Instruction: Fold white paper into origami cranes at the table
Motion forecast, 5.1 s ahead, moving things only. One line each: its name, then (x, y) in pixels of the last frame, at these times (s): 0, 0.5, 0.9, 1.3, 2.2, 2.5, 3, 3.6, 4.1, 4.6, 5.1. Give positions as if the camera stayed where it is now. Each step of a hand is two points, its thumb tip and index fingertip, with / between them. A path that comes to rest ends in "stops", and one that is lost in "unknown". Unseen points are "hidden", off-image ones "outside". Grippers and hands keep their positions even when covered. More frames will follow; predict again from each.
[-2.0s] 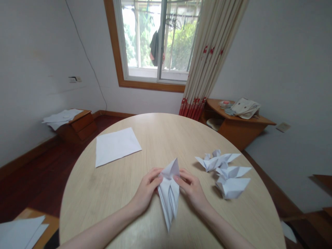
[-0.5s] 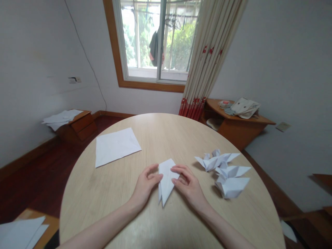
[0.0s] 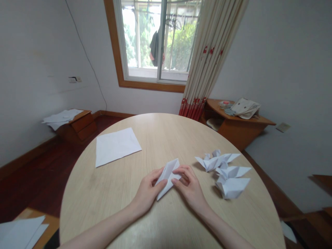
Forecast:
partly folded white paper crane: (168, 178) (169, 181) (167, 182) (169, 181) (173, 187) (173, 195) (173, 197) (170, 209) (171, 204) (169, 206) (169, 198)
left hand: (168, 180)/(170, 168) (168, 183)/(171, 173) (168, 187)/(167, 175) (166, 184)/(167, 183) (163, 180)/(162, 173) (164, 176)/(166, 175) (164, 175)/(167, 171) (166, 178)/(164, 175) (173, 188)/(173, 176) (171, 185)/(170, 174) (172, 188)/(170, 185)
right hand: (173, 178)/(174, 174) (179, 179)/(172, 177) (178, 183)/(172, 183) (180, 179)/(177, 182) (178, 179)/(176, 185) (174, 183)/(168, 177) (173, 182)/(167, 180) (169, 184)/(170, 184) (173, 177)/(175, 180) (172, 178)/(173, 174) (175, 175)/(175, 174)

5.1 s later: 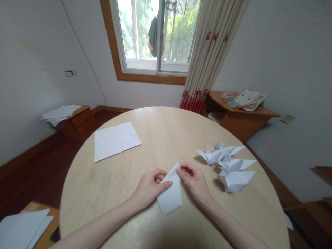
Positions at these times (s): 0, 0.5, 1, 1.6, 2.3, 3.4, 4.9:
partly folded white paper crane: (170, 192) (170, 182) (171, 189) (166, 180) (166, 182) (167, 172) (167, 171)
left hand: (173, 182)/(171, 179) (171, 180)/(172, 176) (175, 185)/(173, 186) (166, 168)/(162, 173) (164, 166)/(163, 175) (162, 175)/(165, 165) (163, 179)/(165, 165)
right hand: (176, 169)/(175, 168) (179, 167)/(176, 162) (180, 166)/(177, 162) (180, 167)/(179, 167) (178, 172)/(177, 178) (178, 167)/(172, 167) (168, 185)/(169, 166)

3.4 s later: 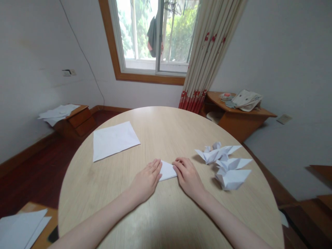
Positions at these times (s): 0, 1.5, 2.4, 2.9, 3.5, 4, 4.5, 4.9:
partly folded white paper crane: (166, 172) (165, 171) (166, 170) (166, 179) (165, 182) stops
left hand: (161, 174)/(164, 164) (162, 178)/(164, 165) (163, 174)/(166, 165) (163, 188)/(166, 173) (164, 193)/(168, 175) (165, 187)/(168, 177) (161, 169)/(161, 174) (160, 170)/(157, 173)
right hand: (176, 166)/(171, 166) (167, 184)/(168, 166) (172, 182)/(167, 169) (176, 187)/(164, 183) (172, 186)/(164, 174) (172, 184)/(167, 177) (175, 172)/(167, 170) (174, 169)/(170, 165)

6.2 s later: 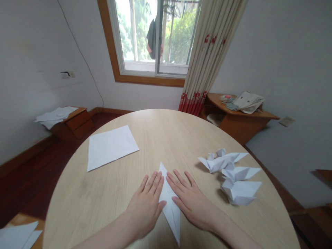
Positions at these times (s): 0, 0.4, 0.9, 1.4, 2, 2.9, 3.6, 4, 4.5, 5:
partly folded white paper crane: (168, 199) (164, 190) (163, 185) (164, 178) (165, 182) (165, 183) (164, 188) stops
left hand: (165, 201)/(165, 179) (163, 194)/(159, 175) (157, 186)/(157, 174) (161, 188)/(158, 176) (168, 198)/(169, 188) (171, 217)/(179, 196) (170, 219)/(177, 204) (170, 222)/(177, 206) (171, 225)/(177, 203) (170, 238)/(169, 195)
right hand: (175, 197)/(164, 179) (175, 196)/(162, 185) (170, 215)/(161, 201) (190, 191)/(169, 184) (187, 188)/(169, 179) (182, 181)/(173, 169) (178, 178)/(177, 161) (181, 173)/(179, 160) (176, 188)/(164, 176) (172, 190)/(165, 174)

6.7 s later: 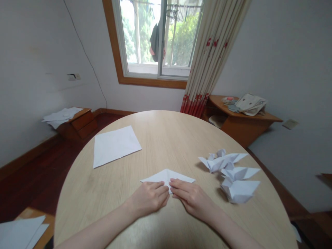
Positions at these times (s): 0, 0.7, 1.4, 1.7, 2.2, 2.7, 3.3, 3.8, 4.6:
left hand: (168, 193)/(167, 196) (168, 187)/(166, 192) (165, 183)/(162, 188) (164, 184)/(162, 187) (166, 184)/(163, 189) (167, 186)/(162, 188) (165, 184)/(162, 188) (165, 185)/(159, 184) (158, 187)/(159, 185)
right hand: (175, 193)/(166, 192) (174, 184)/(173, 191) (173, 183)/(174, 190) (174, 183)/(174, 190) (173, 184)/(173, 188) (174, 184)/(173, 188) (174, 184)/(173, 189) (174, 184)/(173, 184) (181, 187)/(177, 181)

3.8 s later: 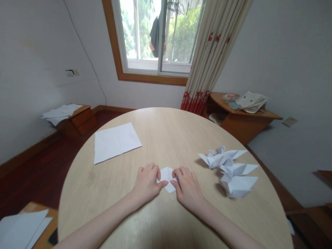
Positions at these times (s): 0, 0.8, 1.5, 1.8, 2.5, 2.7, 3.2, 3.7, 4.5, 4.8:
left hand: (165, 181)/(159, 180) (158, 183)/(159, 181) (149, 181)/(157, 183) (158, 180)/(161, 180) (168, 189)/(172, 182) (165, 182)/(166, 180) (163, 181)/(162, 182) (161, 181)/(164, 183) (165, 195)/(165, 187) (167, 190)/(166, 189)
right hand: (174, 180)/(173, 179) (181, 183)/(177, 177) (182, 184)/(176, 179) (182, 178)/(179, 180) (181, 181)/(174, 177) (178, 183)/(171, 180) (175, 193)/(164, 191) (179, 187)/(166, 185) (171, 188)/(167, 187) (173, 188)/(167, 188)

